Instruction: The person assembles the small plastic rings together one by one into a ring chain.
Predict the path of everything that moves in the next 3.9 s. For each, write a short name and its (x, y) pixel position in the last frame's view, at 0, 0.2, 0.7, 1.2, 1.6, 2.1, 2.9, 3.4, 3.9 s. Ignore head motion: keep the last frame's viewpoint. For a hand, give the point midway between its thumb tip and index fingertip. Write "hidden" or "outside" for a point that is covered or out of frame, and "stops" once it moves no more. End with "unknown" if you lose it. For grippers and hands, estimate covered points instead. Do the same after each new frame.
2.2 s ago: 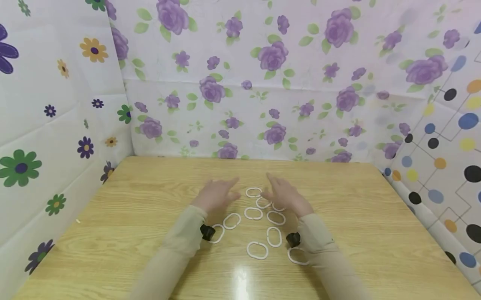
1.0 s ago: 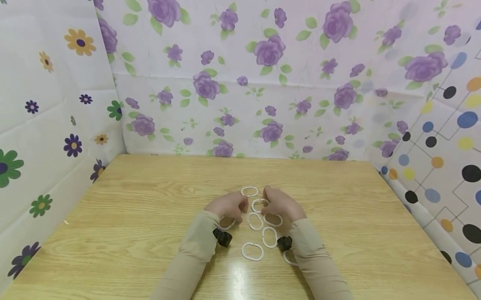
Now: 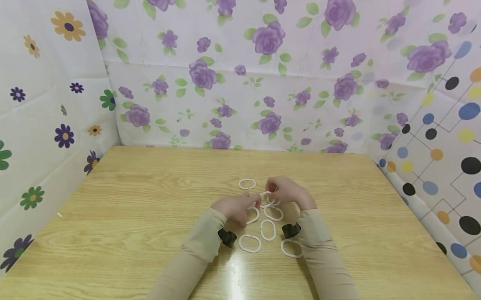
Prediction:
white plastic ring: (250, 215) (243, 209) (241, 193) (245, 186) (247, 191) (250, 195) (250, 199) (244, 197) (239, 195)
white plastic ring: (265, 199) (267, 199) (265, 195) (259, 193) (259, 190) (256, 189) (253, 185) (247, 180) (246, 180)
left hand: (247, 215) (243, 209) (241, 193) (242, 188) (241, 195) (242, 196) (243, 192) (239, 183) (236, 183)
right hand: (266, 193) (266, 192) (260, 186) (255, 181) (254, 181) (252, 183) (255, 179) (261, 183) (274, 195)

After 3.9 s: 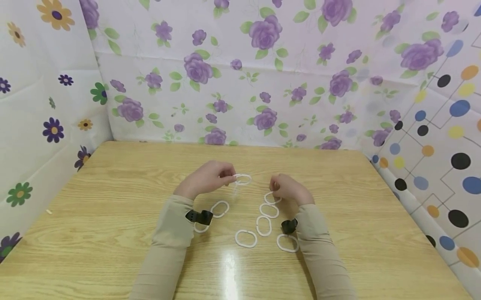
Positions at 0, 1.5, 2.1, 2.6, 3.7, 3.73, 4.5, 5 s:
white plastic ring: (235, 192) (235, 193) (235, 192) (238, 194) (251, 203) (252, 203) hidden hidden
white plastic ring: (242, 177) (242, 177) (241, 177) (241, 181) (249, 192) (250, 192) hidden hidden
white plastic ring: (273, 197) (249, 175) (248, 178) (251, 177) (247, 178) (247, 178) (249, 162) (251, 162)
white plastic ring: (269, 211) (269, 211) (269, 211) (269, 211) (269, 211) (269, 211) (269, 212) (266, 196)
left hand: (232, 179) (233, 184) (234, 185) (234, 186) (241, 183) (241, 182) (243, 171) (244, 170)
right hand: (269, 191) (249, 182) (247, 185) (250, 182) (250, 171) (251, 171) (273, 207) (265, 190)

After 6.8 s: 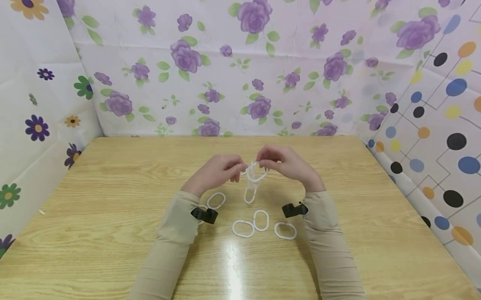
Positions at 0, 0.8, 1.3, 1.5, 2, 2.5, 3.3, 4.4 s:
white plastic ring: (250, 195) (249, 203) (246, 198) (238, 190) (234, 186) (235, 186) (236, 192) (240, 196)
white plastic ring: (257, 171) (255, 165) (245, 159) (240, 155) (233, 150) (233, 152) (237, 165) (241, 172)
white plastic ring: (261, 220) (261, 220) (261, 220) (261, 220) (258, 210) (259, 209) (251, 178) (251, 168)
left hand: (242, 170) (243, 167) (235, 163) (230, 158) (225, 154) (225, 153) (230, 162) (237, 169)
right hand: (255, 162) (256, 159) (253, 168) (256, 189) (256, 200) (257, 199) (251, 169) (253, 160)

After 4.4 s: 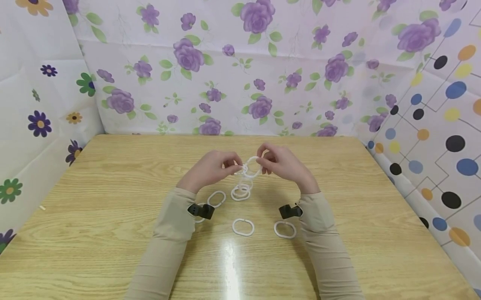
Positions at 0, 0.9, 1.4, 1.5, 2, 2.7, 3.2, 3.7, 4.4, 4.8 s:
white plastic ring: (253, 167) (238, 162) (234, 158) (235, 158) (235, 160) (236, 161) stops
white plastic ring: (243, 227) (243, 227) (243, 227) (243, 227) (238, 217) (237, 157) (240, 153) (240, 155) (240, 156) (247, 157)
left hand: (239, 168) (230, 160) (225, 157) (225, 158) (225, 159) (227, 162) stops
right hand: (254, 159) (248, 177) (232, 217) (233, 218) (235, 208) (240, 165) (240, 160) (239, 163) (242, 158) (245, 154)

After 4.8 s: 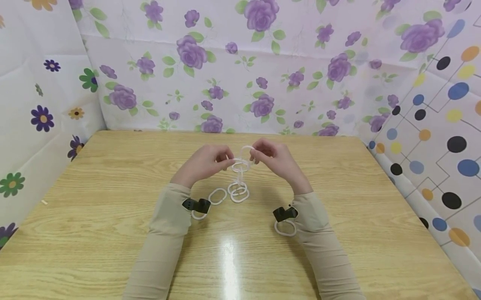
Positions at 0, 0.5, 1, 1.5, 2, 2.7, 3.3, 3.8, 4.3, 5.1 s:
white plastic ring: (249, 155) (243, 166) (240, 155) (242, 153) (227, 149) (229, 155) (231, 159) (233, 155) (234, 156) (235, 163)
white plastic ring: (240, 167) (240, 167) (240, 167) (240, 167) (240, 167) (240, 174) (248, 143) (242, 149) stops
left hand: (231, 162) (241, 165) (234, 155) (233, 156) (218, 153) (221, 156) (223, 160) (224, 157) (226, 158) (230, 159)
right hand: (247, 152) (240, 163) (244, 159) (247, 153) (241, 160) (241, 177) (249, 141) (244, 152) (243, 153) (241, 159)

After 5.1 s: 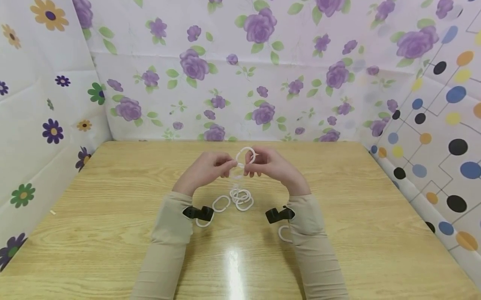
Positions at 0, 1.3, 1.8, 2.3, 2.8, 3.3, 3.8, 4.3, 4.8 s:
white plastic ring: (246, 156) (234, 152) (234, 155) (236, 157) (237, 160) (235, 161) (234, 161) (235, 162) hidden
white plastic ring: (221, 203) (220, 204) (226, 212) (242, 185) (239, 151) (238, 150) (238, 152) (245, 153) (240, 164)
left hand: (233, 166) (223, 154) (224, 156) (227, 157) (229, 161) (229, 162) (229, 161) (227, 162) (232, 164)
right hand: (243, 165) (224, 209) (231, 213) (246, 182) (245, 153) (241, 155) (238, 159) (246, 152) (239, 162)

